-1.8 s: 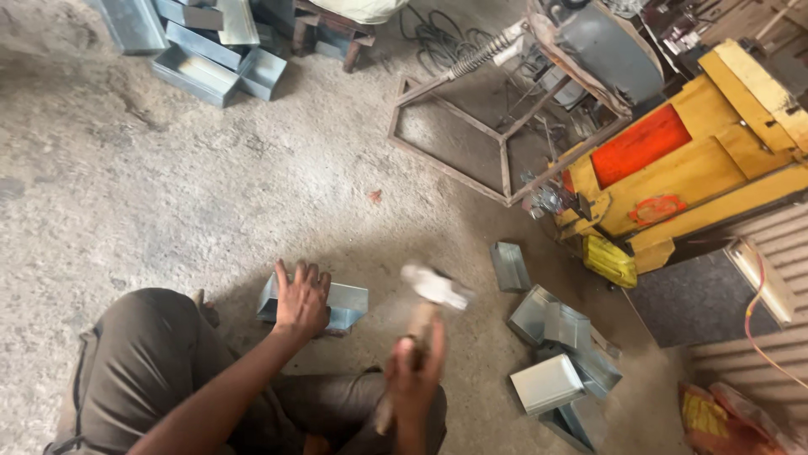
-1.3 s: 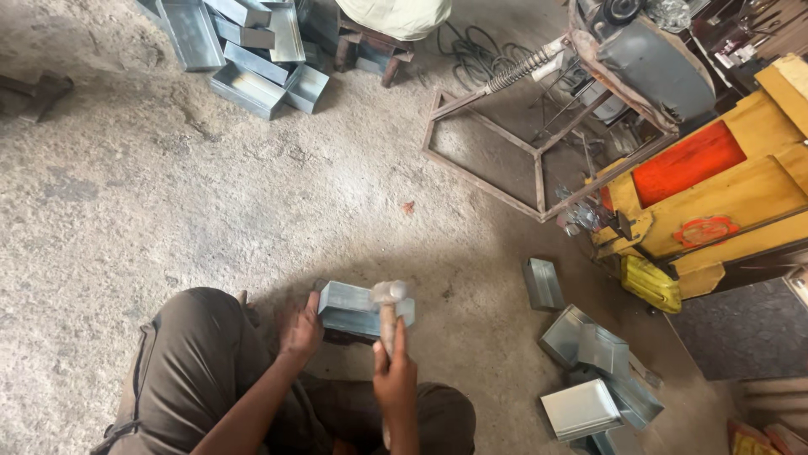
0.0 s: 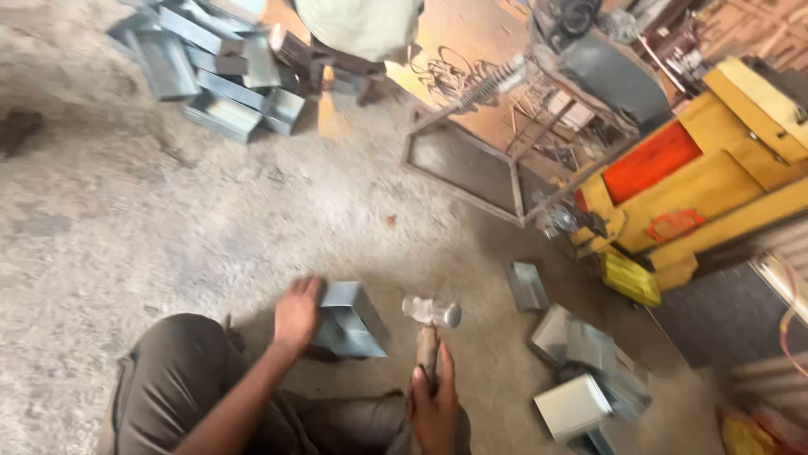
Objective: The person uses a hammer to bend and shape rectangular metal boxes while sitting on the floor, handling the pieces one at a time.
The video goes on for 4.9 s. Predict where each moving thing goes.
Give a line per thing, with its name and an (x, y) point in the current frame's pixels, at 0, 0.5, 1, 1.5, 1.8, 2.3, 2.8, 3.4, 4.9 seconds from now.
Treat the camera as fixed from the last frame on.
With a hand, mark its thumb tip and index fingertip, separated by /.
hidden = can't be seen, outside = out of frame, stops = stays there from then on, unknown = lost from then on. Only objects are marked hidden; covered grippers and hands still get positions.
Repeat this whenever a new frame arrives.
hammer with wooden handle: (428, 341) (417, 310) (409, 323) (419, 317) (400, 314) (391, 310) (480, 321) (470, 321) (581, 348)
rectangular sheet-metal box: (346, 320) (354, 312) (350, 314) (367, 314) (364, 315) (359, 315) (323, 324) (323, 322) (379, 330)
left hand: (313, 293)/(320, 276) (342, 293)/(347, 279) (333, 304)/(349, 272) (328, 326)/(326, 311) (328, 325)/(327, 312) (329, 318)/(327, 301) (334, 321)/(335, 309) (332, 317)/(333, 309) (345, 345)/(342, 318)
right hand: (416, 363)/(434, 338) (409, 329)/(429, 292) (406, 348)/(418, 317) (409, 347)/(434, 310) (392, 343)/(412, 307) (390, 333)/(404, 298) (451, 329)/(501, 307) (444, 336)/(481, 314) (522, 359)/(598, 341)

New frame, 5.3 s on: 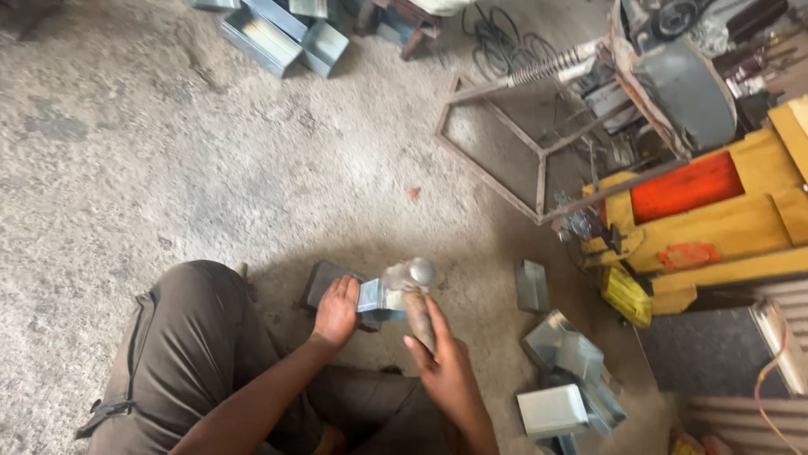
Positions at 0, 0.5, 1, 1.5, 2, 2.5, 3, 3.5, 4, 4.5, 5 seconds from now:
hammer with wooden handle: (417, 310) (404, 306) (406, 313) (434, 342) (418, 348) (469, 307) (441, 274) (374, 296) (384, 316) (421, 329) (386, 318)
rectangular sheet-metal box: (384, 300) (386, 302) (386, 297) (338, 275) (348, 282) (370, 294) (373, 295) (374, 297) (373, 294) (359, 297) (356, 292)
left hand: (353, 306)/(356, 282) (353, 309)/(355, 288) (352, 306)/(355, 279) (357, 278)/(363, 263) (296, 291)/(293, 275) (319, 295)/(318, 269) (322, 289)/(323, 269) (327, 290)/(327, 269) (326, 291)/(327, 269) (308, 290)/(313, 272) (306, 285)/(313, 262)
right hand: (409, 331)/(431, 289) (406, 320)/(436, 275) (395, 337)/(418, 300) (418, 349)/(446, 331) (407, 359)/(431, 336) (437, 310)/(488, 297) (424, 301)/(464, 265) (370, 319)/(386, 285) (373, 333)/(395, 304) (404, 338)/(434, 319) (385, 330)/(416, 306)

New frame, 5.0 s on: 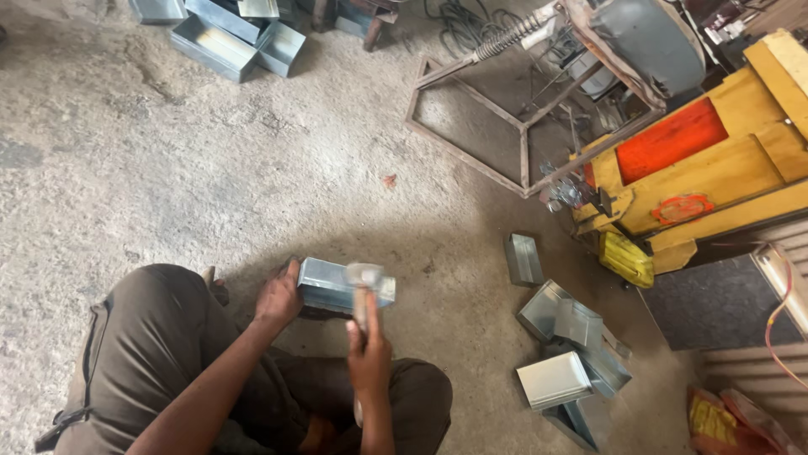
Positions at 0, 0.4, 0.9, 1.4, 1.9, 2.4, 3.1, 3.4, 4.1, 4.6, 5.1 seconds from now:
hammer with wooden handle: (362, 306) (390, 308) (446, 307) (413, 311) (476, 315) (486, 299) (414, 292) (437, 296) (380, 316) (383, 319) (402, 326)
rectangular sheet-metal box: (343, 287) (339, 283) (345, 287) (342, 274) (317, 280) (362, 286) (322, 283) (317, 286) (318, 286) (334, 291) (341, 294)
left hand: (292, 285)/(296, 262) (292, 283)/(295, 265) (332, 269)/(340, 251) (320, 260)/(324, 227) (323, 281)/(327, 262) (329, 298)/(326, 279) (330, 284)/(336, 265) (331, 290)/(336, 273) (315, 283)/(335, 247) (283, 295)/(285, 275) (290, 291)/(291, 270)
right hand: (363, 318)/(391, 290) (376, 324)/(407, 298) (429, 340)/(462, 299) (403, 333)/(423, 301) (453, 349)/(495, 316) (463, 346)/(512, 302) (406, 333)/(432, 291) (422, 330)/(451, 300) (373, 340)/(393, 318) (364, 343)/(393, 312) (387, 341)/(417, 320)

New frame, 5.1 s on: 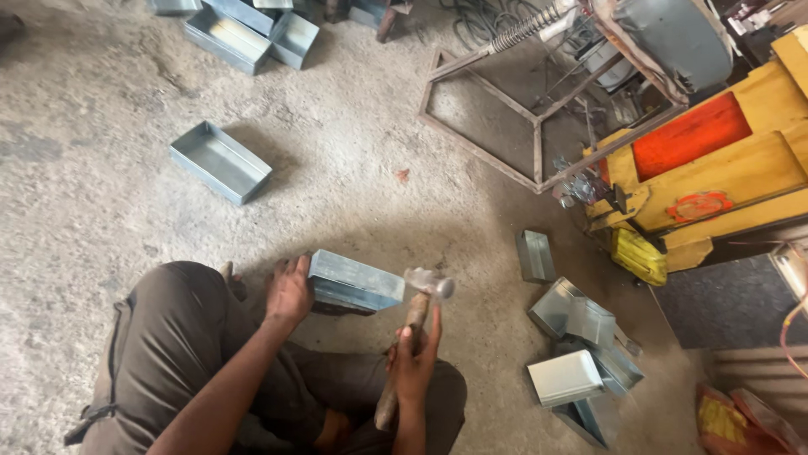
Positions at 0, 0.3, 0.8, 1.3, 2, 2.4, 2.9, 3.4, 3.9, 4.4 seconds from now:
hammer with wooden handle: (418, 313) (436, 318) (376, 307) (361, 263) (350, 284) (382, 299) (411, 307) (416, 315) (395, 323) (391, 313)
rectangular sheet-metal box: (356, 282) (354, 281) (358, 277) (351, 275) (353, 267) (351, 274) (297, 209) outside stops
rectangular sheet-metal box: (221, 162) (221, 162) (221, 162) (221, 162) (221, 162) (221, 162) (221, 162) (221, 162) (222, 164) (232, 198)
left hand: (305, 278)/(307, 257) (306, 281)/(307, 259) (314, 285)/(308, 263) (313, 282)/(311, 262) (310, 281)/(304, 257) (307, 281)/(297, 269) (286, 235)/(292, 246) (322, 111)/(301, 100) (269, 221)/(244, 200) (319, 263)/(302, 239)
right hand: (403, 328)/(432, 307) (420, 334)/(452, 313) (361, 325)/(385, 296) (346, 292)/(367, 255) (339, 310)/(353, 278) (370, 320)/(391, 290) (401, 312)/(423, 298) (413, 310)/(424, 298) (380, 326)/(398, 307) (388, 324)/(399, 301)

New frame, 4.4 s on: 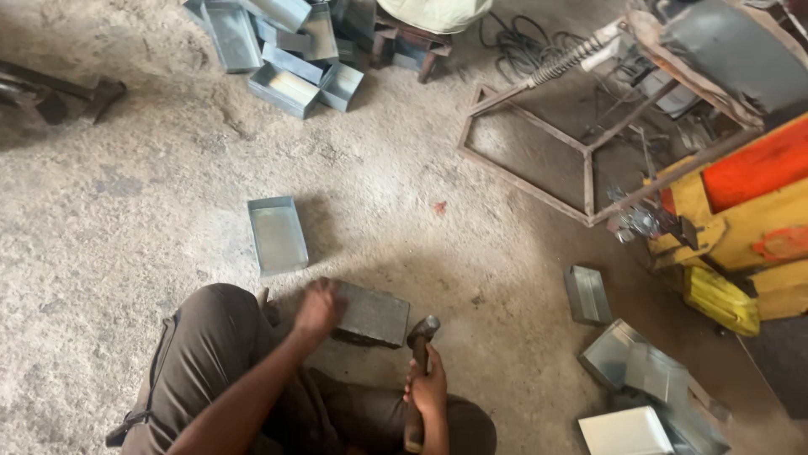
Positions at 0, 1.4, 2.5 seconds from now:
shiny sheet-metal box: (625, 434) (625, 434) (474, 359)
grey sheet-metal box: (655, 375) (655, 375) (463, 287)
left hand: (350, 298)/(337, 275) (388, 306)/(373, 304) (379, 307)/(368, 306)
right hand: (414, 365)/(428, 342) outside (432, 344)/(432, 341)

